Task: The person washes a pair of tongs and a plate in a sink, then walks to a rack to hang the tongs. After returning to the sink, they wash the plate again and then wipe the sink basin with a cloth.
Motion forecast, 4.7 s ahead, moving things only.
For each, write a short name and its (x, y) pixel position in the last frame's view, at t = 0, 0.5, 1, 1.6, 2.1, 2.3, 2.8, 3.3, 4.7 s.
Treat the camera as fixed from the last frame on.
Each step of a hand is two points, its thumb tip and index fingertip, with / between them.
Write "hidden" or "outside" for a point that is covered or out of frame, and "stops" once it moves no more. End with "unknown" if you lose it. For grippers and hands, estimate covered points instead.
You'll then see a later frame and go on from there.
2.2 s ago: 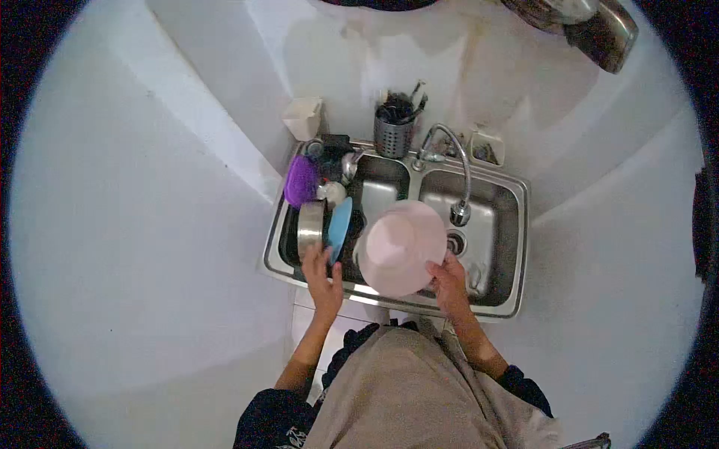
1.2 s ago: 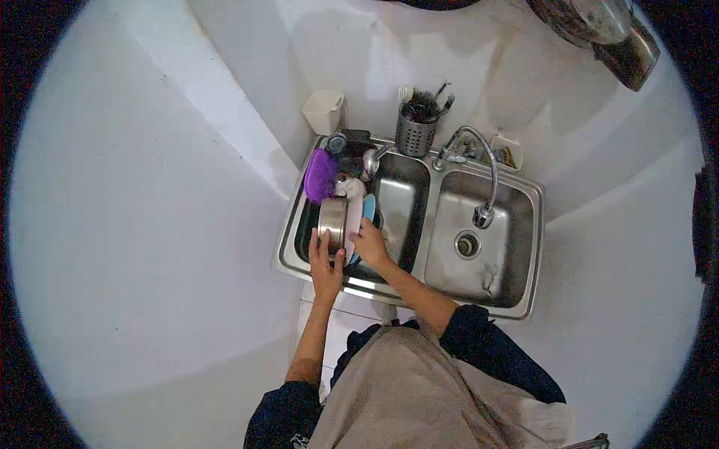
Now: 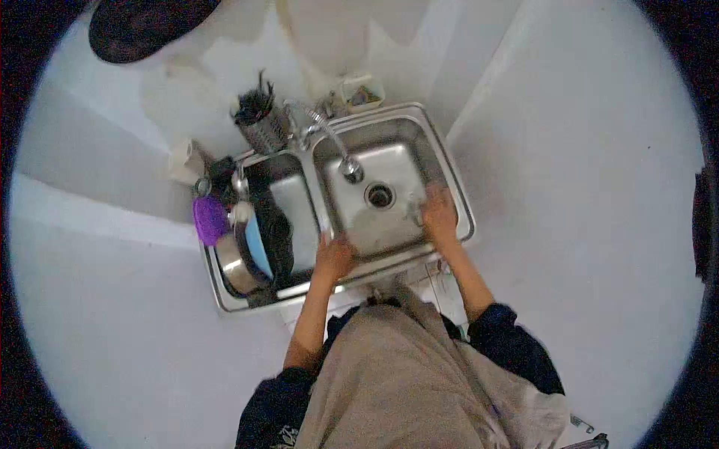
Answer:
left hand: (353, 252)/(355, 238) (372, 267)/(370, 259) (383, 308)/(385, 301) (481, 411)/(484, 405) outside outside outside outside outside
right hand: (425, 217)/(424, 206) (453, 265)/(452, 260) (418, 369)/(421, 369) outside outside outside outside outside outside

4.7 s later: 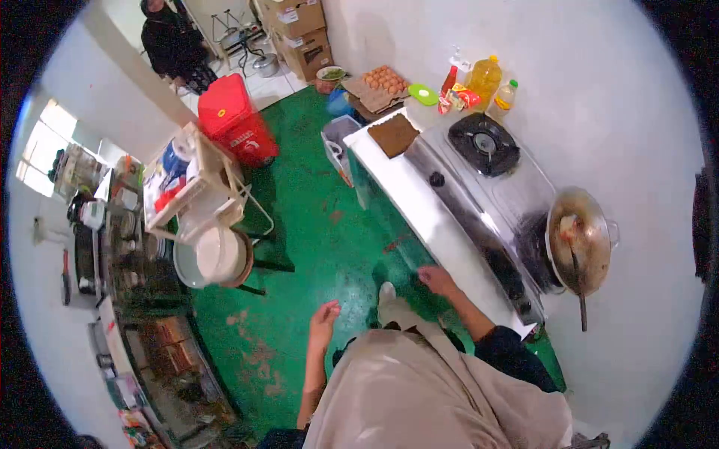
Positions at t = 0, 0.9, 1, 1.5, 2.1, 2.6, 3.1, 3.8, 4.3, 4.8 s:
black cloth: hidden (384, 131) (397, 125) (345, 111) (327, 109) (324, 113) (375, 154) outside outside outside
brown cloth: (393, 135) (401, 110) (395, 111) (398, 100) (395, 138) (399, 125) (396, 133) (396, 133) hidden hidden
left hand: (337, 314)/(336, 308) (373, 130)/(371, 135) (379, 132)/(372, 133) (338, 111)/(337, 109) (316, 108)/(313, 104) (313, 112)/(312, 108) (367, 152)/(377, 148) (457, 425)/(467, 419) outside outside
right hand: (425, 287)/(426, 284) (396, 123)/(400, 124) (397, 122)/(399, 125) (393, 110)/(402, 108) (384, 149)/(393, 151) (376, 129)/(392, 118) (376, 167)/(383, 169) outside outside outside

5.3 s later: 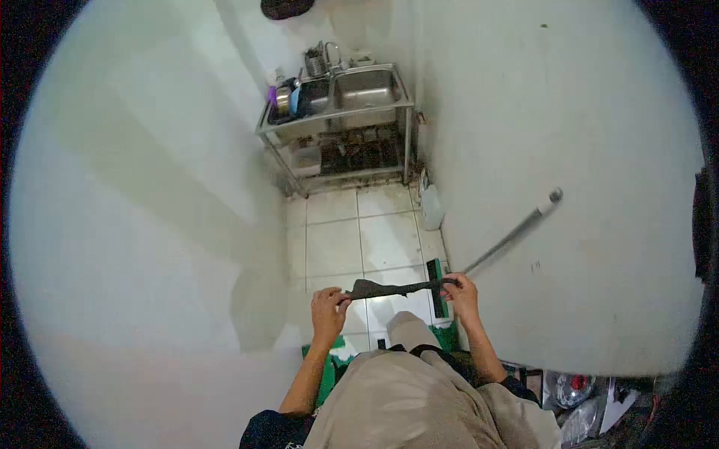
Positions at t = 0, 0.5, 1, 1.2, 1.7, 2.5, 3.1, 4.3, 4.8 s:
black cloth: (395, 288) (394, 132) (393, 100) (394, 93) (388, 68) (351, 72) (369, 69) (363, 105) (324, 95)
left hand: (348, 300)/(346, 296) (365, 149)/(364, 152) (356, 97)/(357, 96) (339, 97)/(339, 97) (336, 101)/(330, 99) (335, 101)/(329, 99) (336, 103)/(329, 101) (329, 101)/(326, 100) (323, 101)/(315, 100)
right hand: (446, 283)/(444, 278) (422, 120)/(422, 118) (395, 100)/(400, 92) (394, 90)/(396, 81) (387, 69)/(385, 61) (344, 80)/(341, 71) (372, 73)/(372, 62) (365, 110)/(365, 106) (327, 96)/(325, 94)

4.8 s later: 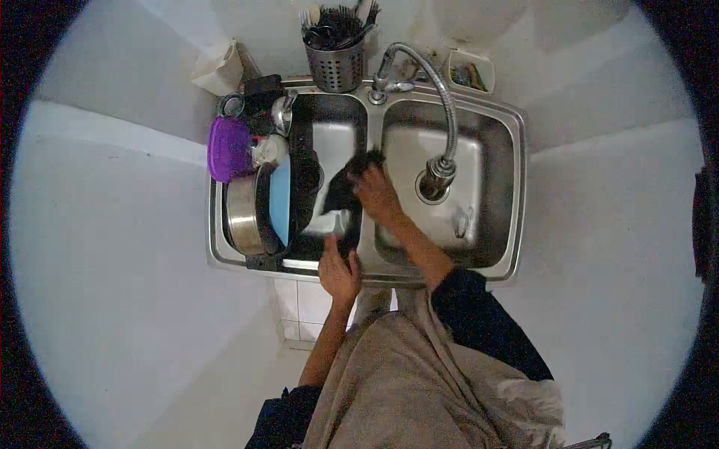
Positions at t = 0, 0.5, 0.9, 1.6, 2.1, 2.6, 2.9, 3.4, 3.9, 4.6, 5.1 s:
black cloth: (351, 182) (360, 131) (370, 216) (388, 186) (372, 188) (421, 123) (413, 125) (387, 245) (477, 221) (465, 243) (395, 222)
left hand: (352, 251)/(331, 236) (352, 252)/(343, 237) (354, 254)/(350, 246) (355, 254)/(350, 251) (356, 252)/(352, 247) (355, 253)/(350, 249) (355, 253)/(351, 249) (354, 256)/(348, 255) (355, 253)/(350, 250) stops
right hand: (357, 192)/(352, 178) (361, 159)/(356, 142) (398, 206)/(398, 203) (384, 195)/(387, 192) (372, 211)/(366, 214) (381, 155)/(379, 155) (387, 152)/(386, 150) (390, 230)/(390, 224) (478, 200)/(477, 192) (460, 259)/(458, 252) (394, 239)/(388, 228)

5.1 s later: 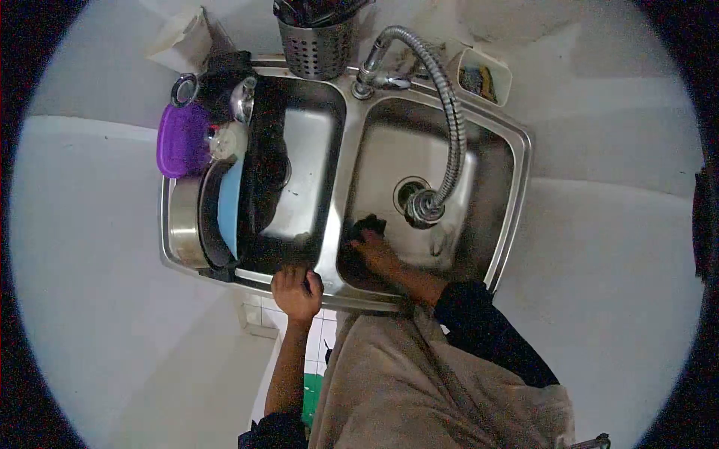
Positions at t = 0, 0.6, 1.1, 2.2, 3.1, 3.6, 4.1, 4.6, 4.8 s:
black cloth: (366, 231) (465, 183) (391, 204) (359, 244) (372, 214) (474, 210) (359, 234) (286, 152) (312, 131)
right hand: (363, 250)/(358, 237) (445, 189)/(450, 175) (392, 211)/(401, 201) (365, 251)/(368, 227) (384, 221)/(378, 208) (444, 207)/(447, 194) (357, 234)/(359, 215) (305, 170)/(305, 139) (309, 148)/(309, 124)

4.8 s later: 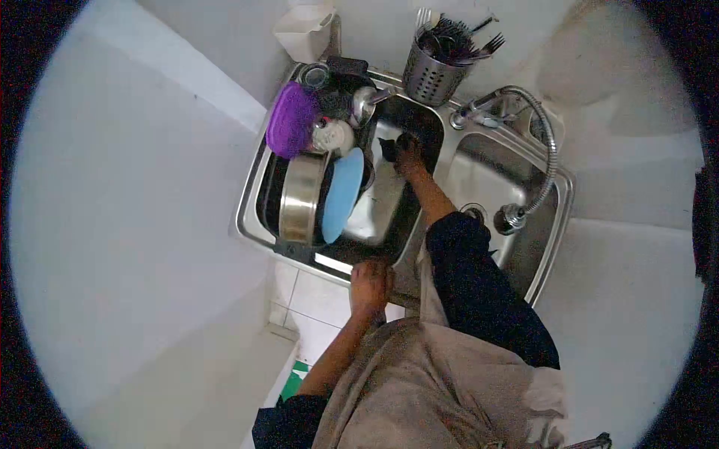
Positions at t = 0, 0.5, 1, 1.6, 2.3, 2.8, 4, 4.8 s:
black cloth: (395, 147) (361, 237) (398, 128) (380, 246) (475, 300) (527, 224) (497, 172) (454, 272)
left hand: (387, 274)/(382, 268) (366, 279)/(364, 267) (366, 276)/(364, 267) (358, 276)/(357, 256) (364, 280)/(366, 261) (430, 267)/(425, 240) (422, 258)/(430, 226) (446, 268)/(445, 241)
right hand: (390, 161)/(394, 140) (358, 237)/(359, 235) (394, 141)/(396, 133) (380, 256)/(375, 246) (472, 322)/(478, 308) (527, 243)/(533, 231) (493, 189)/(494, 177) (453, 267)/(449, 253)

